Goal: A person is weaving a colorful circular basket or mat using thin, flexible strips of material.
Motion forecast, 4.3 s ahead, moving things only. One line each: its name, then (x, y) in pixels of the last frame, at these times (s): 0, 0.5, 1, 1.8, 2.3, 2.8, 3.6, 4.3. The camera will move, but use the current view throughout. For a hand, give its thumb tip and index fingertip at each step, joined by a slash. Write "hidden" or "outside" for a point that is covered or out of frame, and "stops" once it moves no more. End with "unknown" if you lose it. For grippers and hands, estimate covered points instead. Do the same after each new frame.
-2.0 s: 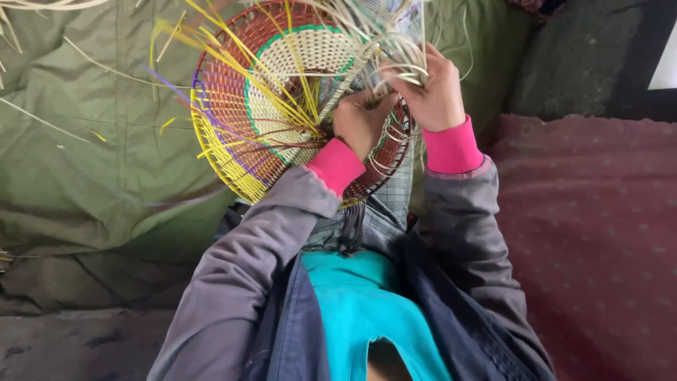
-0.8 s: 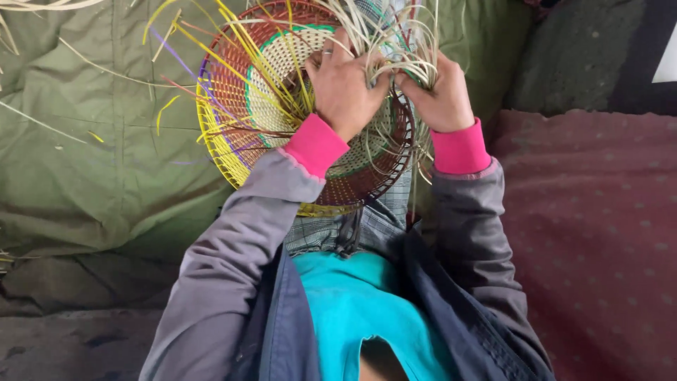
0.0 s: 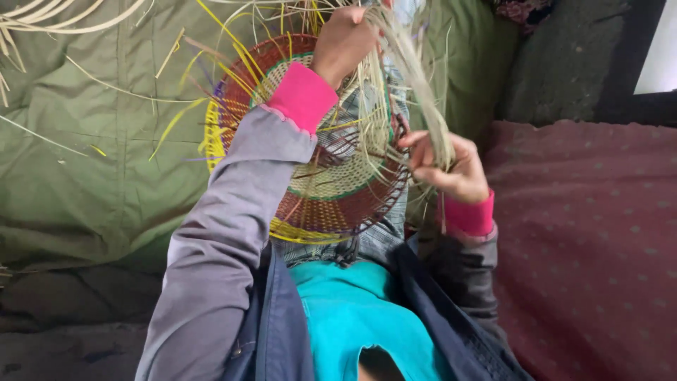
colorful round woven basket: (309, 135) (296, 109) (285, 115) (319, 123) (320, 120) (320, 115) stops
left hand: (370, 26)/(372, 41) (335, 27)/(332, 21) (220, 23)/(201, 20) (359, 138)/(353, 137) (357, 131)/(355, 131) (369, 124)/(364, 123) (377, 127)/(366, 124) (372, 132)/(364, 131)
right hand: (417, 178)/(424, 166) (409, 177)/(407, 166) (410, 194)/(425, 183) (404, 142)/(411, 115) (407, 131)/(406, 118) (409, 125)/(410, 101) (414, 126)/(419, 104) (413, 137)/(427, 112)

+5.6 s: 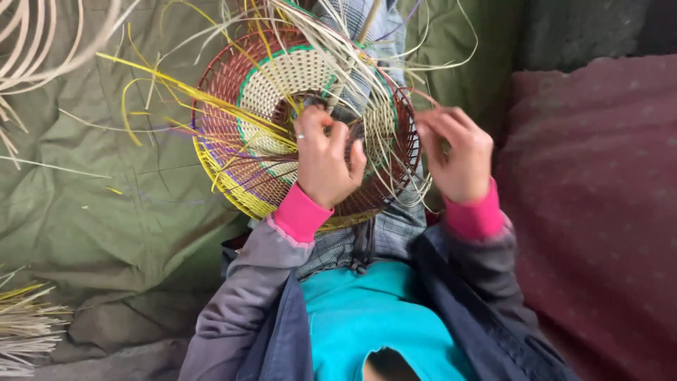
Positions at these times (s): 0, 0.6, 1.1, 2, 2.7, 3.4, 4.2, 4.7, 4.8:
colorful round woven basket: (307, 125) (299, 119) (297, 123) (292, 121) (288, 122) (279, 119) stops
left hand: (360, 136)/(344, 140) (348, 118)/(341, 126) (347, 120)/(340, 127) (346, 110)/(334, 123) (345, 112)/(333, 126) (369, 80)/(363, 81) (365, 77)/(354, 82) (364, 81)/(359, 87) (370, 84)/(358, 85)
right hand: (426, 121)/(420, 124) (407, 96)/(401, 79) (403, 73)/(404, 68) (415, 91)/(413, 90) (390, 82)/(387, 79) (386, 89)/(377, 82) (388, 95)/(379, 83) stops

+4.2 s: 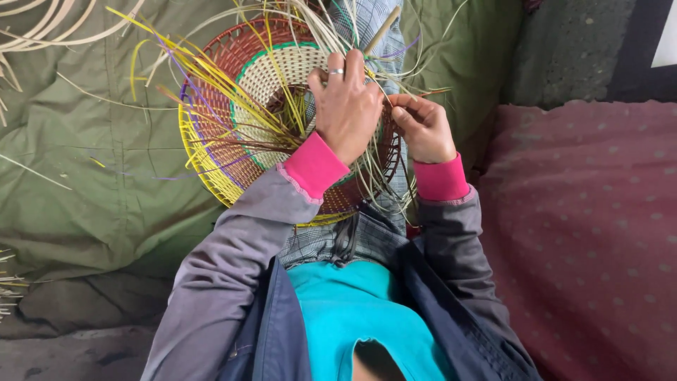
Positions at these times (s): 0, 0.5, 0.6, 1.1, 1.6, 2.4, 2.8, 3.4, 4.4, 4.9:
left hand: (380, 92)/(369, 95) (377, 96)/(371, 100) (381, 99)/(370, 98) (396, 68)/(387, 80) (544, 82)/(526, 94) (373, 99)/(378, 99) (377, 105)/(375, 110) (496, 103)/(485, 122) (390, 89)/(386, 97) (432, 94)/(431, 101)
right hand: (396, 113)/(389, 100) (393, 113)/(385, 101) (392, 114)/(385, 101) (392, 118)/(390, 106) (383, 122)/(380, 114) (387, 114)/(381, 95) (387, 116)/(390, 90) (400, 117)/(395, 102) (390, 112)/(393, 98) (390, 124)/(382, 108)

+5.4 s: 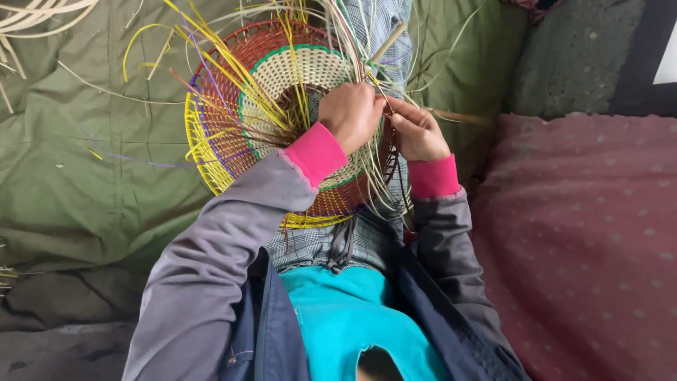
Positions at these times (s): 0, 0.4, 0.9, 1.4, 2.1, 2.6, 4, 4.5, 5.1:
left hand: (378, 100)/(365, 111) (376, 102)/(369, 105) (383, 109)/(381, 116) (342, 166)/(339, 131) (332, 128)/(326, 137) (350, 123)/(335, 125) (345, 132)/(336, 143) (345, 133)/(339, 141) (347, 121)/(349, 121)
right hand: (392, 118)/(387, 98) (392, 117)/(386, 96) (391, 120)/(393, 93) (390, 120)/(388, 101) (391, 115)/(399, 86) (384, 117)/(394, 86) (388, 130)/(395, 91) (371, 137)/(365, 132) (364, 118)/(370, 125)

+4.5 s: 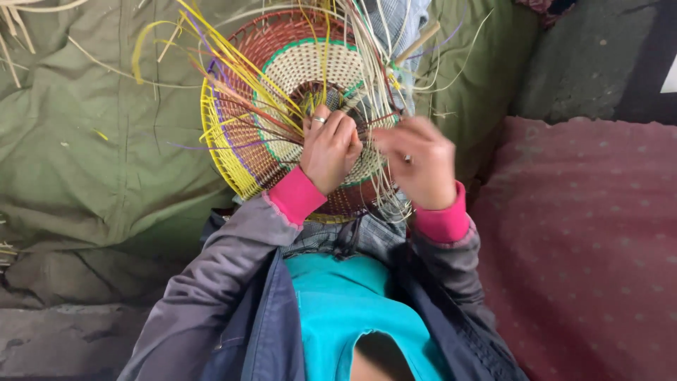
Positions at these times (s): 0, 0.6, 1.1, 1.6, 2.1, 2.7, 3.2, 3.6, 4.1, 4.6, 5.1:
colorful round woven basket: (306, 114) (312, 120) (310, 118) (310, 117) (309, 120) (316, 122) (334, 115) (327, 115) (321, 117) (315, 95) (312, 98)
left hand: (355, 128)/(349, 135) (360, 114)/(362, 114) (366, 114)/(374, 105) (368, 122)/(366, 122) (364, 122)/(363, 121) (373, 133)/(361, 129) (267, 116)/(246, 109) (370, 142)/(352, 138) (237, 167)/(222, 165) (374, 118)/(361, 119) (373, 119)/(360, 125)
right hand: (382, 132)/(376, 127) (376, 113)/(381, 121) (375, 120)/(369, 119) (380, 136)/(374, 127) (379, 140)/(373, 131) (416, 121)/(411, 112) (434, 115)/(431, 108) (421, 119)/(419, 111) (414, 124)/(412, 115) (413, 120)/(409, 112) (408, 120)/(406, 112)

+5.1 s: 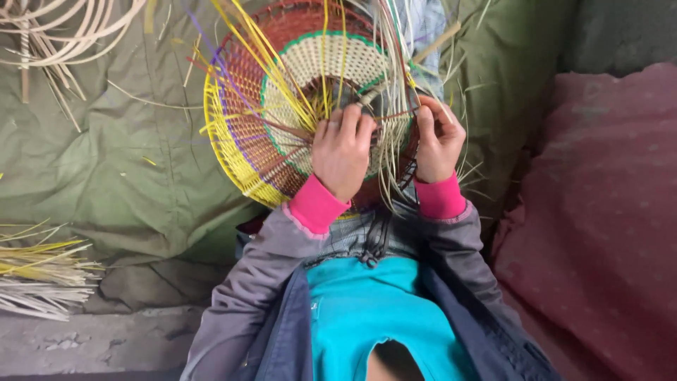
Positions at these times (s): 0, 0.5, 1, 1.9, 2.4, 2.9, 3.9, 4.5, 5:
colorful round woven basket: (312, 106) (312, 112) (302, 115) (294, 113) (308, 122) (306, 121) (312, 116) (311, 117) (301, 116)
left hand: (376, 119)/(365, 127) (370, 118)/(362, 129) (360, 125)/(364, 125) (361, 124)/(362, 124) (366, 131)/(370, 125) (367, 131)/(370, 134) (375, 133)/(374, 136) (373, 128)/(374, 129) (372, 126)/(373, 122)
right hand: (420, 110)/(416, 101) (412, 110)/(409, 102) (404, 113)/(401, 105) (396, 118)/(396, 108) (373, 120)/(365, 117) (345, 187)/(346, 189) (382, 150)/(379, 148) (377, 86)/(366, 85) (367, 119)/(365, 117)

